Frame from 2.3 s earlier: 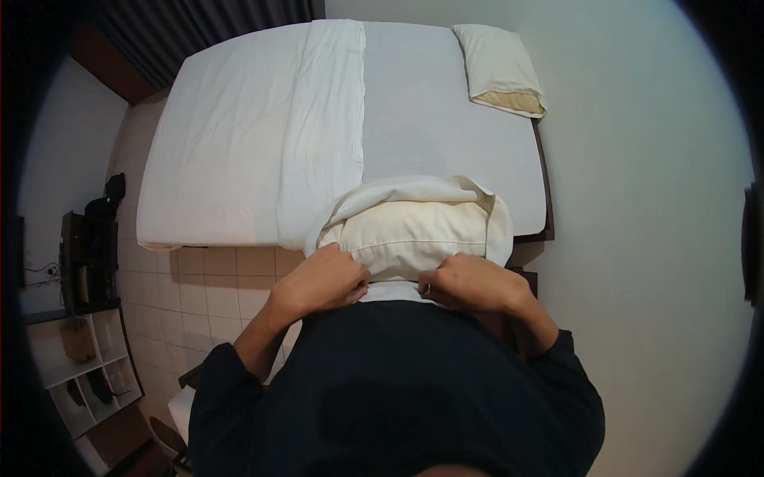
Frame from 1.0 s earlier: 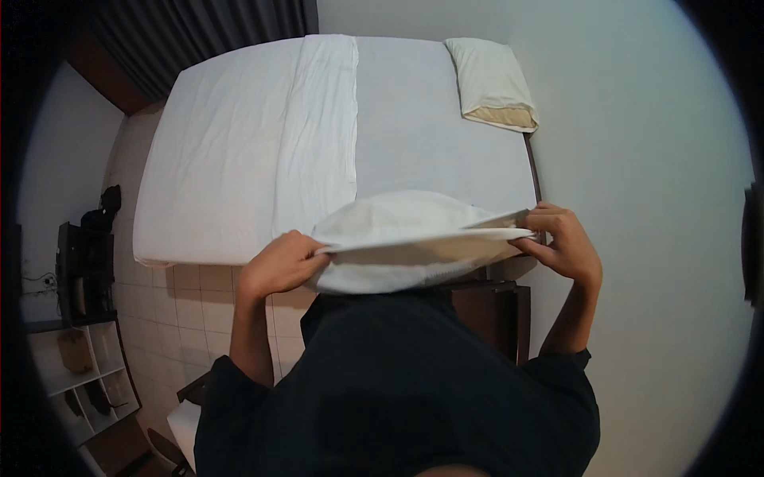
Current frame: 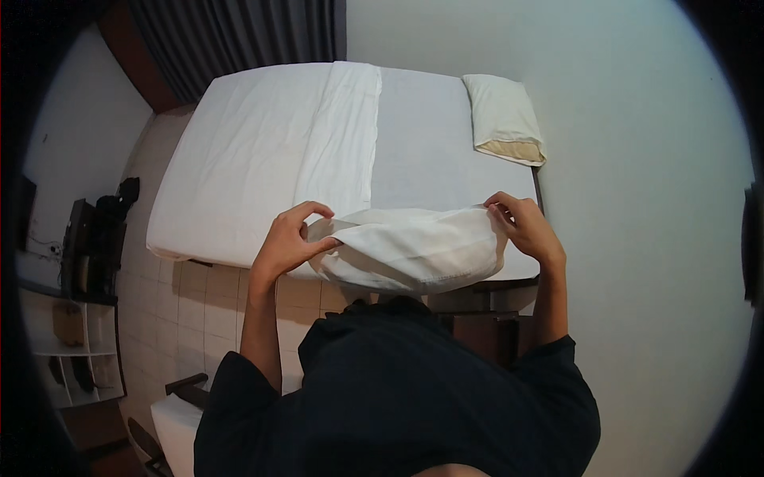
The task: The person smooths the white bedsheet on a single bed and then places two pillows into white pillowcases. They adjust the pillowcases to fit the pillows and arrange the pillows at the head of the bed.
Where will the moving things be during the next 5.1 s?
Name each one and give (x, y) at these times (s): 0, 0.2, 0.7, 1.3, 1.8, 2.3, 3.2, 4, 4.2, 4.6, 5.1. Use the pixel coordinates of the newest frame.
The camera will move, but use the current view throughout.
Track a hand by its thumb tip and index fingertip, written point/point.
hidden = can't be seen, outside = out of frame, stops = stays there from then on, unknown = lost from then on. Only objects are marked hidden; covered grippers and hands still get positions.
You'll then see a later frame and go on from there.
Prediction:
pillow in white pillowcase: (408, 248) (406, 245) (406, 239) (417, 225) (416, 199) (421, 202) (418, 217) (415, 225) (415, 227) (409, 233) (398, 228)
left hand: (337, 243)/(326, 220) (335, 249)/(326, 228) (321, 230)/(306, 212) (328, 243)/(320, 230) (431, 219)/(417, 174) (449, 224)/(437, 180) (485, 250)/(485, 218) (340, 196)/(334, 172) (336, 188)/(329, 165) (327, 207)/(322, 196) (312, 192)/(308, 191)
right hand: (491, 205)/(491, 207) (492, 206)/(491, 205) (504, 188)/(506, 180) (513, 169)/(501, 165) (512, 183)/(496, 178) (514, 190)/(503, 182) (524, 181)/(529, 178) (393, 255)/(388, 239) (366, 259)/(360, 236) (357, 228)/(352, 224) (350, 232)/(345, 226)

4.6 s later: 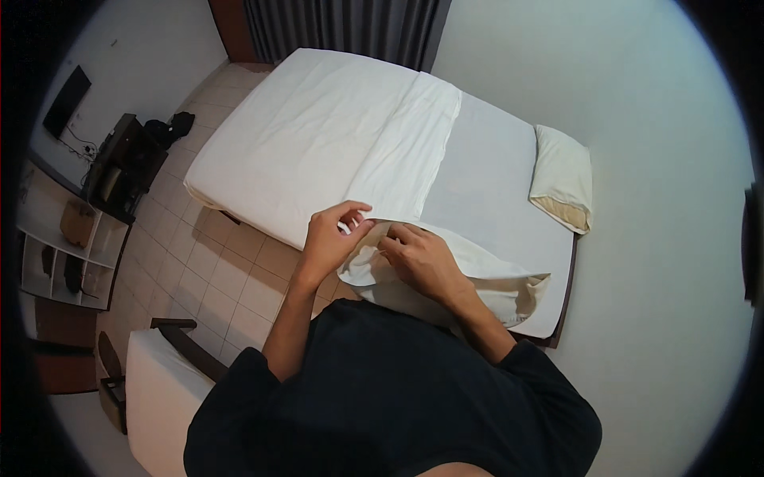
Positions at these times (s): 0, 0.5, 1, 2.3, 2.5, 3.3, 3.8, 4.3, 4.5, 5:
pillow in white pillowcase: (442, 275) (433, 267) (442, 255) (473, 240) (474, 236) (471, 244) (459, 258) (462, 252) (461, 248) (460, 234)
left hand: (370, 221)/(369, 208) (360, 202)/(357, 199) (396, 259)/(397, 232) (343, 201)/(333, 190) (343, 198)/(343, 194) (342, 212)/(341, 213) (337, 225)/(331, 226) (354, 189)/(345, 179) (362, 176)/(352, 163) (406, 245)/(382, 201)
right hand: (394, 253)/(389, 247) (385, 254)/(381, 246) (446, 245)/(446, 228) (569, 228)/(573, 225) (571, 228)/(575, 228) (567, 255)/(568, 243) (575, 252)/(579, 248) (578, 239)/(592, 241) (578, 238)/(595, 239) (520, 272)/(522, 251)

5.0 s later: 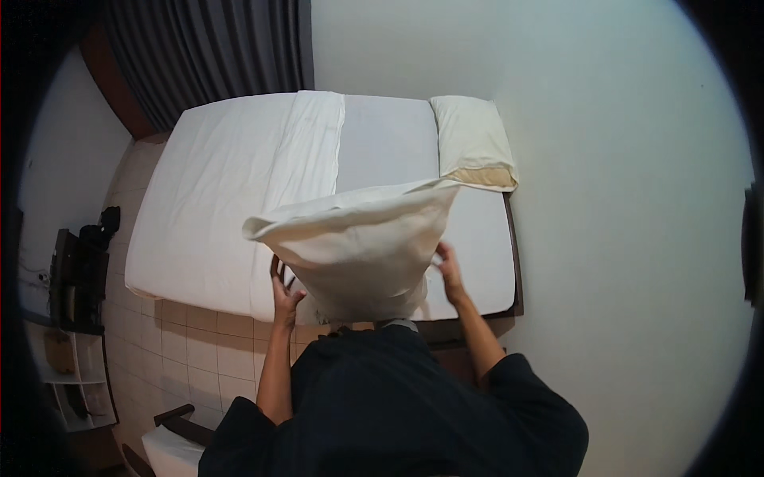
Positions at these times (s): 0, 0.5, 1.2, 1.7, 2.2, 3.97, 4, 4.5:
pillow in white pillowcase: (361, 253) (354, 219) (364, 230) (362, 238) (357, 236) (329, 247) stops
left hand: (307, 288)/(278, 251) (328, 276)/(304, 263) (300, 300)/(298, 301) (297, 310)/(294, 312) (303, 248)/(295, 254) (270, 215)/(271, 206) (270, 213)/(270, 206) (252, 193)/(254, 193)
right hand: (439, 264)/(437, 240) (396, 254)/(414, 242) (419, 288)/(420, 289) (417, 306)/(423, 310) (404, 255)/(415, 263) (409, 237)/(419, 221) (412, 235)/(420, 220) (436, 218)/(441, 225)

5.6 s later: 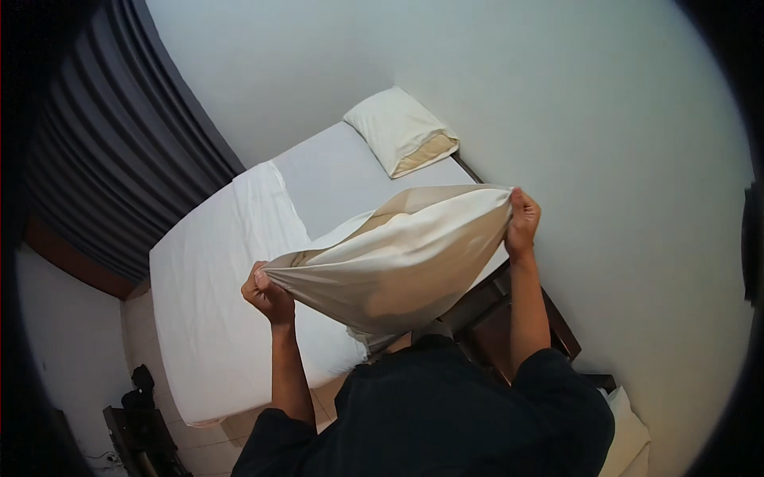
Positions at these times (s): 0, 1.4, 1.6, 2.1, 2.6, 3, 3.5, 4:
pillow in white pillowcase: (396, 260) (454, 209) (454, 205) (454, 188) stops
yellowish pillow in white pillowcase: (401, 131) (401, 131) (401, 131) (401, 131) (401, 131) (401, 131) (404, 121) (394, 99)
left hand: (256, 266)/(278, 275) (445, 272)/(435, 265) (432, 284)/(424, 279) (336, 230)/(339, 230) (357, 219)/(361, 220) (370, 194)/(382, 200) (354, 238)/(367, 242) (373, 211)/(368, 209)
right hand: (516, 186)/(503, 206) (492, 195)/(499, 194) (472, 205)/(485, 197) (411, 201)/(409, 203) (419, 182)/(417, 187) (435, 150)/(435, 155) (417, 141)/(418, 142) (380, 79)/(381, 79)

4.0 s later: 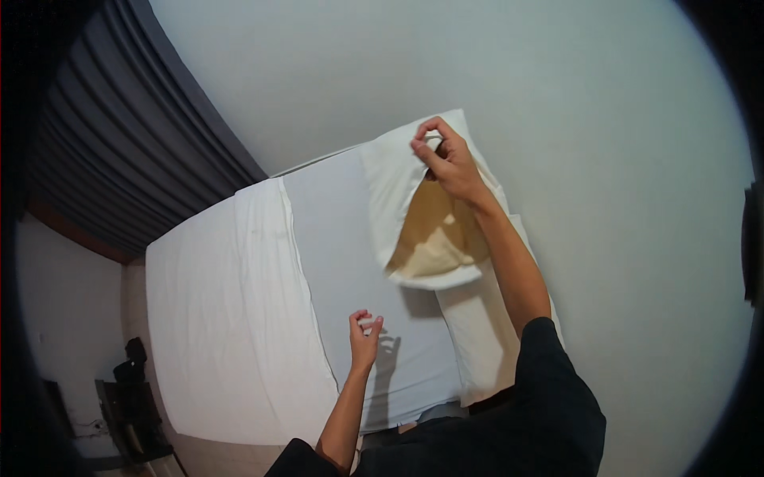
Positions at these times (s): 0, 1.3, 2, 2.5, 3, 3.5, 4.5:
yellowish pillow in white pillowcase: (430, 203) (404, 406) (376, 447) outside (328, 460) outside (287, 476)
left hand: (374, 321)/(370, 312) (385, 407)/(370, 390) (379, 444)/(357, 439) outside/(387, 467) (282, 447)/(275, 443) (339, 462)/(343, 452) (327, 475)/(338, 461)
right hand: (412, 146)/(416, 144) (401, 452)/(407, 430) outside/(411, 467) (408, 476)/(405, 466) (399, 476)/(386, 455) outside (308, 452)/(305, 452)

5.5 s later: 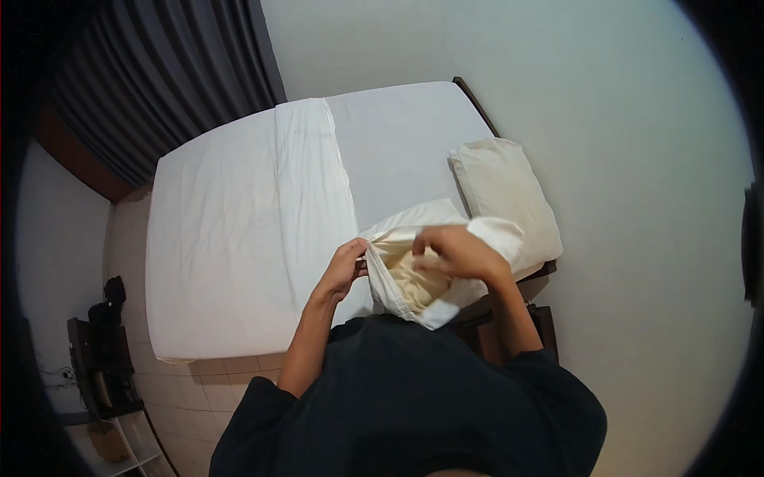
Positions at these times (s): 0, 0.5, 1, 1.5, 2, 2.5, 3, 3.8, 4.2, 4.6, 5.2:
yellowish pillow in white pillowcase: (424, 260) (440, 265) (454, 268) (465, 257) (464, 246) (461, 244) (451, 245) (414, 262) (413, 263) (407, 260) (407, 242)
left hand: (367, 243)/(376, 249) (365, 233)/(381, 234) (406, 255)/(406, 258) (428, 269)/(427, 263) (433, 259)/(423, 250) (417, 260)/(421, 246) (458, 270)/(458, 264) (352, 263)/(331, 264) (360, 270)/(349, 267) (353, 257)/(350, 250) (337, 181)/(336, 178)
right hand: (422, 261)/(421, 254) (456, 322)/(460, 313) (460, 318)/(466, 306) (466, 291)/(478, 281) (458, 280)/(477, 269) (470, 262)/(489, 265) (453, 287)/(469, 281) (461, 282)/(484, 267) (457, 249)/(474, 240) (462, 264)/(467, 260) (480, 210)/(483, 204)

